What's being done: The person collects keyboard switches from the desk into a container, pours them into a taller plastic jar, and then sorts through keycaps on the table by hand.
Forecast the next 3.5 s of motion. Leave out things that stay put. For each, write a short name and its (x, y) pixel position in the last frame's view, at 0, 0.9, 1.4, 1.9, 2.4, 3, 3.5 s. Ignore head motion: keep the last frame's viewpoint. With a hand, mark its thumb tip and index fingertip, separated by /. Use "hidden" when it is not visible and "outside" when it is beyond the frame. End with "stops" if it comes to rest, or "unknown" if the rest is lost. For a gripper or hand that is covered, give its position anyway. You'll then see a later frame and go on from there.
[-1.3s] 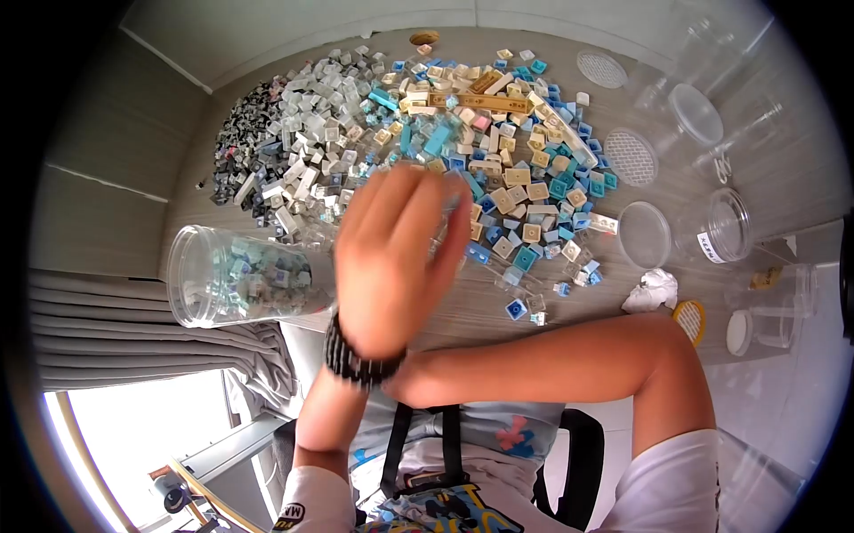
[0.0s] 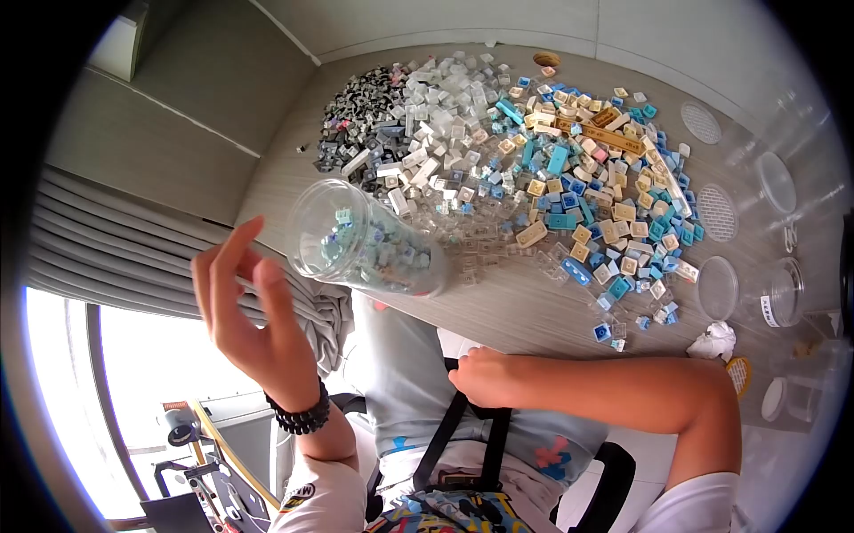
pale green keyboard switches: hidden hidden hidden hidden (578, 167) (605, 223) (292, 208)
left hand: (264, 248)/(258, 229) (555, 151)/(560, 139) (580, 172)/(567, 150) (577, 180)/(567, 161) (581, 176)/(579, 149) (594, 236)/(590, 190) (298, 210)/(285, 197)

